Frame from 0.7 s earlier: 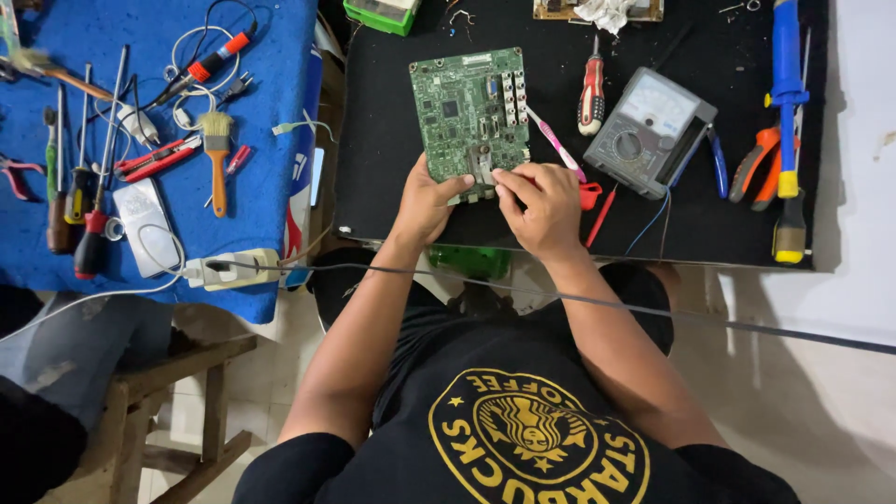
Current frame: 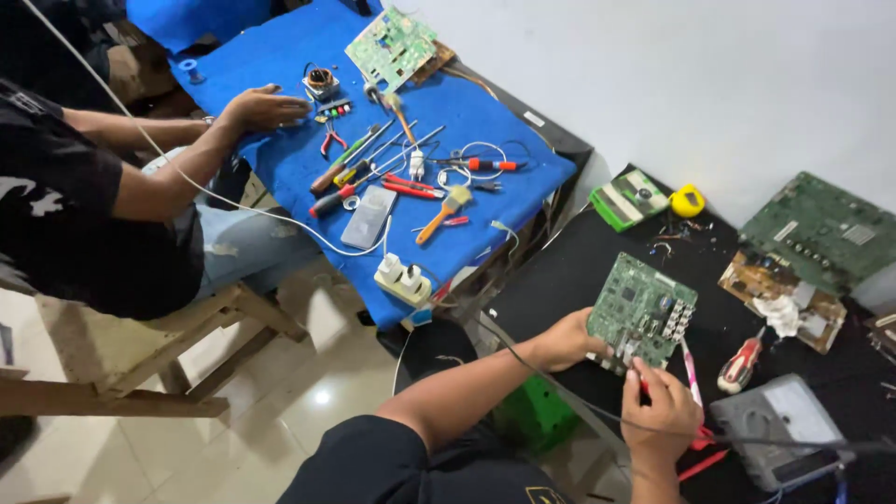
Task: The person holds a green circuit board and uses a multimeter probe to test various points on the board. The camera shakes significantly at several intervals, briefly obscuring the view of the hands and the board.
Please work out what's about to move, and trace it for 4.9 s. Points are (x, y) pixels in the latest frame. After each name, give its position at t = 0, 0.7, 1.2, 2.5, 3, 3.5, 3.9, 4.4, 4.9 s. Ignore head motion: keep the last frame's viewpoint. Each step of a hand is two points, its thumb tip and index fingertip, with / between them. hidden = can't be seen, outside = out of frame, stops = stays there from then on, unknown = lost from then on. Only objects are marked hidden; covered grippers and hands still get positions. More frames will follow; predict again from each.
red-handled probe tool: (669, 410) (663, 406) (663, 408) (684, 424) (636, 411) (720, 406) (731, 409) (664, 397) (675, 401)
left hand: (612, 355)/(621, 325) (613, 346)/(612, 315) (612, 347)/(621, 316) (613, 361)/(614, 331) (601, 345)/(606, 315) (617, 352)/(621, 327) (611, 341)/(620, 312) (613, 344)/(614, 315) (607, 347)/(612, 314)
right hand: (637, 368)/(638, 360) (634, 366)/(634, 359) (635, 369)/(633, 358) (669, 407)/(700, 405) (641, 369)/(648, 377) (792, 397)/(760, 378) (814, 405)/(777, 387) (704, 385)/(679, 382) (655, 377)/(682, 381)

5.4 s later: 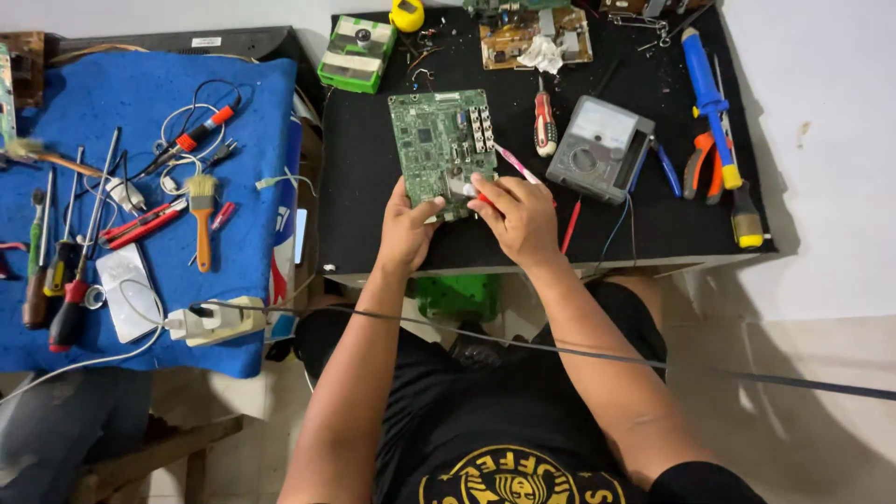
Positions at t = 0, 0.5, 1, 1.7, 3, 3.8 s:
red-handled probe tool: (504, 207) (531, 204) stops
left hand: (446, 200)/(428, 168) (442, 200)/(423, 169) (436, 208)/(413, 179) (440, 203)/(411, 174) (441, 200)/(407, 171) (446, 200)/(423, 166)
right hand: (470, 203)/(471, 180) (476, 199)/(476, 190) (475, 202)/(473, 195) stops

